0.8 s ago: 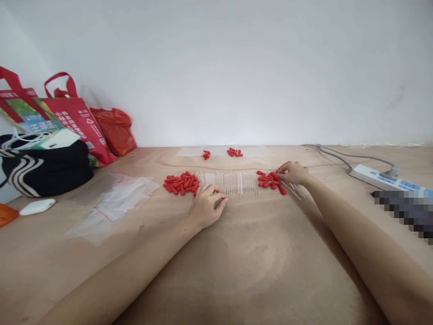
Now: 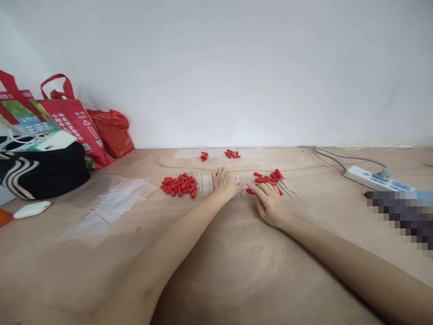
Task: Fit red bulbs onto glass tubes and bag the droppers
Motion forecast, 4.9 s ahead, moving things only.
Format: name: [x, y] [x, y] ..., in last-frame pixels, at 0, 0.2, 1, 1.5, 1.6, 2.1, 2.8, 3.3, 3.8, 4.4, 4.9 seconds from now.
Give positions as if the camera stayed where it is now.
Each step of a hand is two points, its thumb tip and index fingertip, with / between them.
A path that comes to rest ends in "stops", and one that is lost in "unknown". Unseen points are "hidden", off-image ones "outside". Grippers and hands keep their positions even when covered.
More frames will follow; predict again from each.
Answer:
red rubber bulb: [250, 191] [250, 191] [244, 204] [243, 204] [243, 204] [243, 207] [241, 210] [244, 206] [243, 212] stops
clear glass tube: [235, 184] [236, 184] [224, 199] [226, 202] [225, 202] [227, 204] [227, 208] [227, 206] [227, 210] stops
left hand: [242, 182]/[235, 182] [242, 183]/[236, 182] [217, 202]/[226, 199] [220, 205]/[226, 204] [220, 205]/[227, 204] [217, 205]/[230, 205] [216, 207]/[230, 208] [224, 206]/[222, 209] [226, 211]/[224, 215] stops
right hand: [256, 198]/[246, 186] [255, 197]/[245, 189] [242, 207]/[238, 200] [242, 207]/[238, 206] [242, 208]/[238, 207] [240, 209]/[234, 208] [239, 214]/[235, 212] [239, 210]/[237, 205] [238, 215]/[236, 214] [236, 211]/[233, 207] [236, 212]/[231, 213]

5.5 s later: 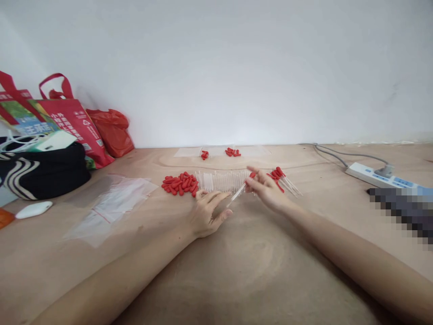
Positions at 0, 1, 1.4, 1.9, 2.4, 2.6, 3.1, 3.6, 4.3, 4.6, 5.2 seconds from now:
red rubber bulb: [252, 177] [280, 174] hidden hidden hidden hidden hidden hidden hidden hidden hidden
clear glass tube: [237, 195] [291, 187] hidden hidden hidden hidden hidden hidden hidden hidden hidden
red rubber bulb: hidden [274, 180] [275, 178] [243, 191] [246, 191] [245, 191] [240, 195] [241, 197] [241, 203] [240, 203] [247, 181]
clear glass tube: hidden hidden hidden [207, 181] [217, 178] [221, 191] [225, 195] [227, 198] [226, 202] [226, 203] [231, 191]
left hand: [230, 210]/[231, 196] [224, 205]/[225, 202] [213, 180]/[209, 178] [214, 178]/[207, 178] [220, 174]/[218, 174] [221, 191]/[221, 192] [225, 197]/[227, 197] [221, 198]/[230, 200] [225, 201]/[230, 204] [226, 201]/[231, 204] [226, 197]/[228, 199]
right hand: [248, 178]/[246, 169] [274, 186]/[275, 182] [271, 178]/[275, 178] [243, 195]/[246, 195] [246, 193]/[246, 191] [243, 194]/[240, 191] [237, 200]/[235, 197] [239, 199]/[237, 201] [236, 206]/[236, 205] [234, 206]/[235, 205] [241, 187]/[245, 187]

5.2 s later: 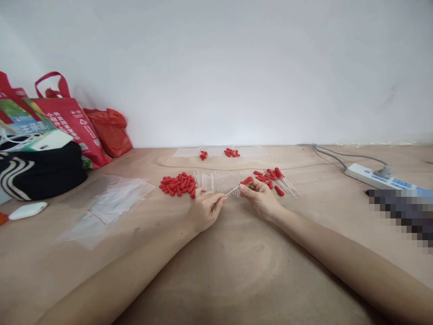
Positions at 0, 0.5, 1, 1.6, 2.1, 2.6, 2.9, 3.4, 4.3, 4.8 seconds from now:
red rubber bulb: [246, 181] [279, 162] [274, 169] [273, 169] hidden hidden hidden hidden hidden hidden
clear glass tube: [229, 192] [287, 180] [284, 184] [283, 185] hidden hidden hidden hidden hidden hidden
red rubber bulb: hidden hidden hidden hidden [259, 180] [242, 191] [245, 192] [240, 197] [239, 203] [239, 204]
clear glass tube: hidden hidden hidden hidden hidden [211, 183] [222, 192] [223, 197] [225, 202] [225, 203]
left hand: [224, 199]/[227, 200] [227, 201]/[227, 201] [227, 201]/[226, 203] [220, 196]/[216, 196] [215, 179]/[209, 182] [221, 177]/[219, 179] [218, 193]/[220, 196] [220, 198]/[224, 199] [220, 201]/[227, 203] [220, 204]/[228, 205]
right hand: [240, 188]/[244, 188] [282, 166]/[280, 164] [275, 170]/[278, 168] [270, 174]/[268, 177] [259, 175]/[256, 174] [246, 198]/[236, 194] [246, 196]/[246, 196] [239, 201]/[234, 200] [237, 206]/[234, 205] [237, 208]/[234, 206]

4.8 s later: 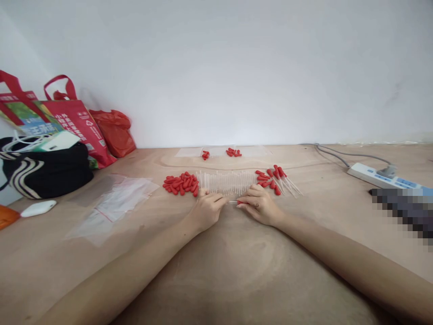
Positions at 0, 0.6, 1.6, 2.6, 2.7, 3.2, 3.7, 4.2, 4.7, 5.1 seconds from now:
red rubber bulb: [242, 202] [242, 206] [242, 204] [241, 202] [241, 201] [284, 159] [278, 167] hidden hidden hidden
clear glass tube: [227, 201] [229, 205] [227, 204] [226, 202] [227, 202] [283, 178] [285, 182] hidden hidden hidden
left hand: [222, 202]/[230, 203] [227, 206]/[230, 209] [228, 204]/[228, 209] [227, 202]/[230, 206] [228, 202]/[230, 207] [221, 194]/[222, 189] [221, 196]/[221, 195] [218, 196]/[219, 195] stops
right hand: [239, 207]/[236, 205] [239, 211]/[238, 208] [238, 209]/[236, 207] [239, 205]/[236, 204] [239, 205]/[236, 205] [281, 157]/[280, 153] [276, 165]/[278, 162] [272, 190]/[284, 195] [280, 175]/[282, 179] [275, 179]/[278, 182]

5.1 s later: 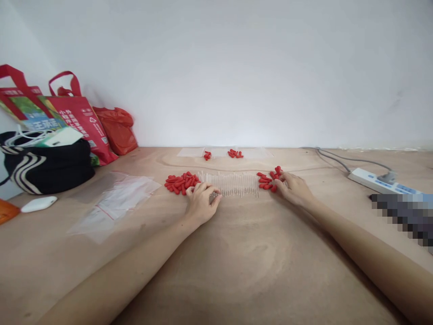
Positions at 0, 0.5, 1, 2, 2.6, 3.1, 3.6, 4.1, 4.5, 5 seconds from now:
red rubber bulb: [273, 189] [273, 189] [270, 188] [243, 195] [242, 195] [242, 199] [240, 203] stops
clear glass tube: hidden hidden hidden [205, 181] [223, 194] [226, 198] [228, 202] stops
left hand: [219, 196]/[219, 195] [219, 196]/[219, 195] [220, 193]/[216, 188] [210, 177]/[204, 180] [222, 198]/[226, 196] [222, 198]/[229, 199] [222, 201]/[232, 202] [220, 203]/[232, 203] [225, 201]/[232, 201] [227, 204]/[227, 208]
right hand: [277, 181]/[279, 185] [279, 183]/[281, 188] [263, 190]/[267, 191] [242, 200]/[242, 196] [241, 199]/[240, 197] [239, 202]/[234, 199] [240, 206]/[235, 204] [238, 208]/[235, 206] [239, 205]/[236, 203] [239, 208]/[237, 207]

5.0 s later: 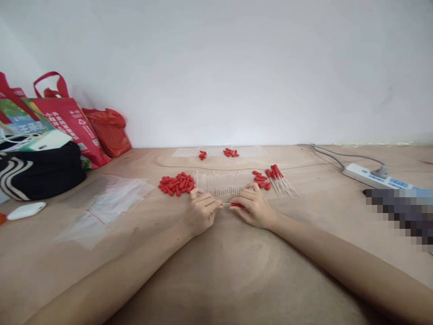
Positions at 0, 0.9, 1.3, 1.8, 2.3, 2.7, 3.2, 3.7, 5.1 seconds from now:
red rubber bulb: [236, 205] [240, 187] [283, 162] [274, 167] hidden hidden hidden hidden hidden
clear glass tube: [223, 205] [225, 198] [279, 181] [281, 183] hidden hidden hidden hidden hidden
red rubber bulb: hidden hidden hidden [266, 187] [264, 184] [241, 205] [239, 206] [241, 195] [236, 203]
clear glass tube: hidden hidden hidden hidden hidden hidden [199, 180] [217, 193] [222, 202]
left hand: [221, 204]/[221, 209] [222, 204]/[225, 198] [218, 199]/[220, 189] [213, 195]/[215, 190] [207, 194]/[206, 188] [198, 178]/[195, 177] [200, 177]/[197, 177] [210, 191]/[214, 194] [211, 201]/[223, 202]
right hand: [233, 208]/[231, 207] [236, 190]/[234, 183] [277, 163]/[279, 153] [269, 171]/[270, 169] [267, 186]/[267, 185] [237, 213]/[242, 211] [238, 212]/[232, 207] [240, 199]/[234, 196] [234, 207]/[232, 207]

